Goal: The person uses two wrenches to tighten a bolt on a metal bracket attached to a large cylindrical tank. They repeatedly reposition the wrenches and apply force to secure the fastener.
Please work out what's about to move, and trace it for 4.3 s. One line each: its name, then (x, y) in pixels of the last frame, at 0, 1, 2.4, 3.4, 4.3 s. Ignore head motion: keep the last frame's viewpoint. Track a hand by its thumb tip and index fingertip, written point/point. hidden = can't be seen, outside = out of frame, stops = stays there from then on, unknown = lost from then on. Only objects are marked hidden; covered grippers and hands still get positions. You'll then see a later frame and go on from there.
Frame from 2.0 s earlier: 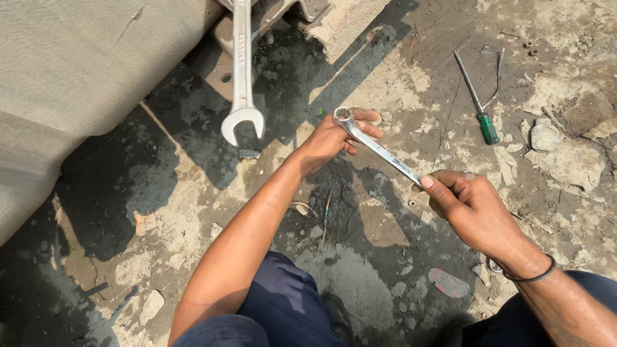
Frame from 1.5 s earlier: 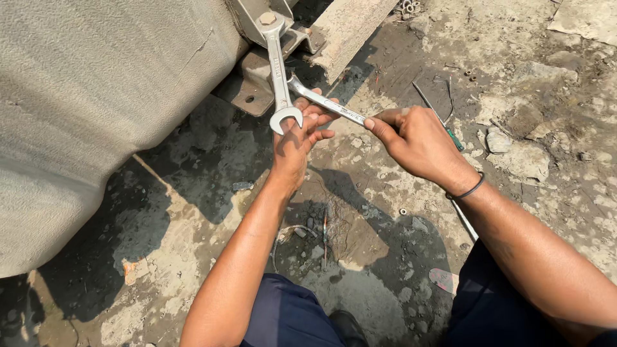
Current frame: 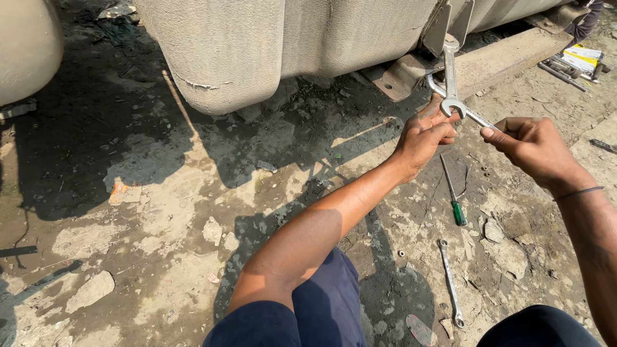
long offset ring wrench: (472, 116) (438, 138) (484, 126) (407, 147) (466, 129)
open-ended wrench: (450, 77) (450, 77) (450, 77) (420, 83) (439, 81)
left hand: (448, 131)/(442, 95) (437, 108)/(451, 110) (443, 113)/(443, 99) (401, 118)/(397, 111) (431, 119)/(421, 102)
right hand: (483, 138)/(495, 151) (433, 157)/(421, 168) (491, 154)/(500, 159) (420, 176)/(400, 182) (494, 147)/(483, 158)

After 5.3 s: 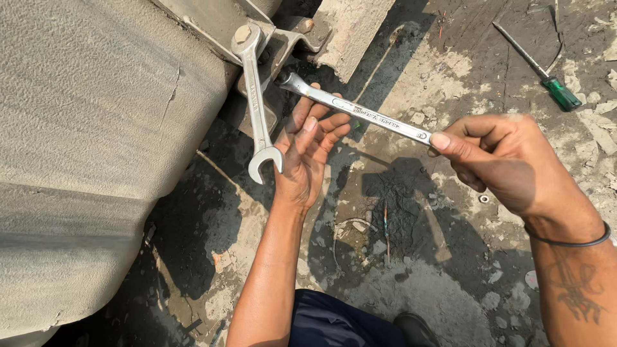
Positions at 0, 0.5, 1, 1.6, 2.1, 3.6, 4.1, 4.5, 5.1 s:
long offset ring wrench: (381, 120) (387, 86) (262, 184) (300, 181) (384, 109) (294, 172) (293, 157) (288, 156) (284, 159)
open-ended wrench: (255, 101) (255, 101) (249, 102) (246, 103) (252, 103) (258, 104) (260, 88) (260, 86) (254, 88)
smaller ring wrench: (576, 197) (576, 197) (576, 197) (576, 197) hidden (603, 190) (526, 171) (502, 86) hidden
left hand: (310, 121)/(317, 90) (318, 123)/(320, 88) (250, 144)/(287, 122) (283, 145)/(296, 121) (319, 131)/(318, 96) (301, 126)/(322, 120) (302, 121)/(321, 115) (297, 119)/(318, 110) (284, 109)/(313, 104)
right hand: (441, 147)/(443, 165) (463, 97)/(460, 122) (253, 236)/(252, 253) (306, 222)/(296, 250) (444, 125)/(435, 139) (616, 201)/outside (522, 197)/(523, 198) (490, 100)/(489, 102) (400, 139)/(396, 145)

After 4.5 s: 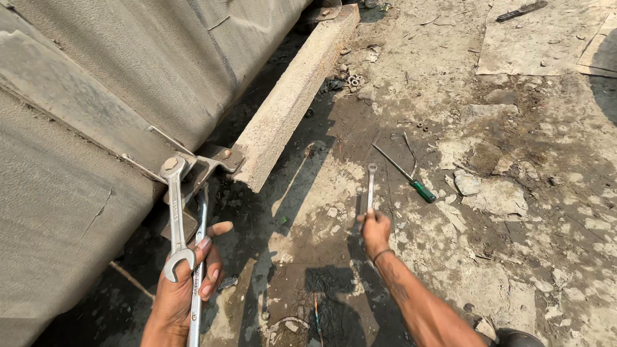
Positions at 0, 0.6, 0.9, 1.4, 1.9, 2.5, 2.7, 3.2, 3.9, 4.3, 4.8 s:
long offset ring wrench: (199, 274) (195, 277) (200, 273) (194, 297) (245, 270) (274, 202) (268, 206) (256, 233) (218, 284) (269, 244) (270, 204)
open-ended wrench: (176, 214) (171, 216) (182, 208) (190, 214) (178, 215) (171, 222) (171, 222) (171, 222) (177, 218) (151, 230) (151, 230)
left hand: (207, 240)/(229, 230) (196, 232)/(225, 225) (196, 229)/(228, 218) (197, 254)/(211, 225) (214, 245)/(220, 220) (219, 234)/(223, 200) (218, 238)/(222, 202) (208, 249)/(215, 210) (216, 255)/(224, 231) (217, 251)/(228, 222) (223, 237)/(231, 206)
right hand: (372, 209)/(374, 209) (308, 246)/(307, 250) (261, 290)/(247, 306) (185, 342)/(189, 341) (267, 300)/(258, 298) (318, 193)/(315, 190) (325, 209)/(321, 205) (317, 261)/(299, 242) outside (327, 260)/(315, 258) (324, 197)/(312, 197)

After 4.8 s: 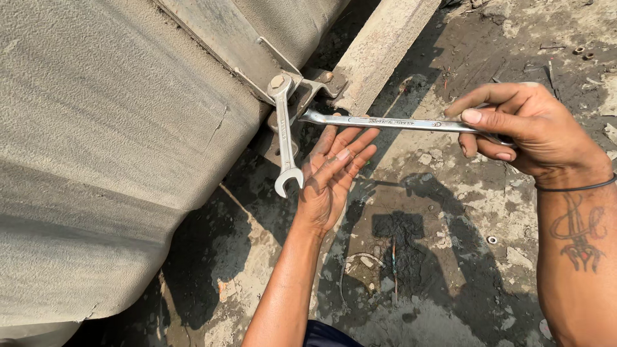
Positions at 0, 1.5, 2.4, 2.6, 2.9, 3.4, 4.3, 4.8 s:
long offset ring wrench: (395, 122) (397, 121) (339, 200) (383, 166) (400, 130) (297, 203) (399, 116) (322, 203)
left hand: (346, 150)/(349, 120) (324, 156)/(324, 120) (331, 168)/(338, 150) (337, 160)/(341, 136) (346, 152)/(350, 125) (296, 180)/(318, 143) (346, 155)/(348, 120) (305, 180)/(325, 146)
right hand: (464, 120)/(446, 119) (456, 130)/(455, 109) (344, 264)/(330, 246) (439, 202)/(428, 187) (464, 137)/(462, 128) (304, 278)/(293, 256) (472, 116)/(473, 103) (325, 279)/(314, 266)

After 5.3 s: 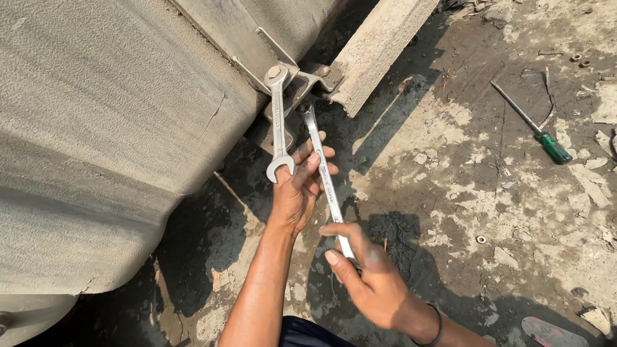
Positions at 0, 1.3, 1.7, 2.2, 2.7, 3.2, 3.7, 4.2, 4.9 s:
long offset ring wrench: (328, 186) (345, 190) (394, 124) (395, 124) (285, 199) (356, 173) (391, 112) (295, 190) (386, 130)
left hand: (314, 157)/(320, 136) (327, 169)/(336, 149) (339, 154)/(344, 120) (340, 159)/(347, 118) (284, 181)/(306, 157) (319, 161)/(329, 143) (339, 151)/(338, 114) (295, 174)/(308, 151) (340, 154)/(341, 120)
right hand: (342, 257)/(336, 237) (359, 250)/(346, 241) (449, 147)/(450, 132) (458, 149)/(468, 143) (263, 294)/(261, 242) (405, 218)/(399, 204) (465, 107)/(465, 107) (286, 276)/(292, 223) (453, 131)/(438, 134)

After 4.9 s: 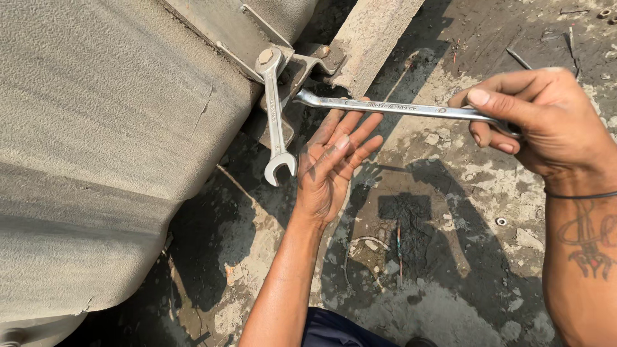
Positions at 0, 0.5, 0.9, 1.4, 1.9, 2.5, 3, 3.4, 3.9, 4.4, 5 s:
long offset ring wrench: (395, 108) (301, 187) (299, 186) (317, 193) (372, 144) (395, 87) (292, 190) (359, 163) (399, 96) (281, 194) (267, 210)
left hand: (345, 139)/(344, 100) (291, 159)/(319, 129) (295, 164)/(312, 147) (324, 167)/(340, 163) (328, 142)/(341, 125) (341, 131)/(348, 101) (294, 157)/(308, 153) (324, 145)/(340, 133) (347, 133)/(362, 108) (278, 168)/(292, 164) (267, 197)/(275, 201)
right hand: (473, 104)/(454, 109) (301, 282)/(291, 246) (301, 290)/(279, 274) (283, 269)/(266, 251) (432, 181)/(431, 172) (488, 66)/(485, 72) (290, 278)/(283, 258) (404, 217)/(404, 209) (499, 84)/(502, 82) (278, 302)/(269, 270) (311, 98)/(286, 102)

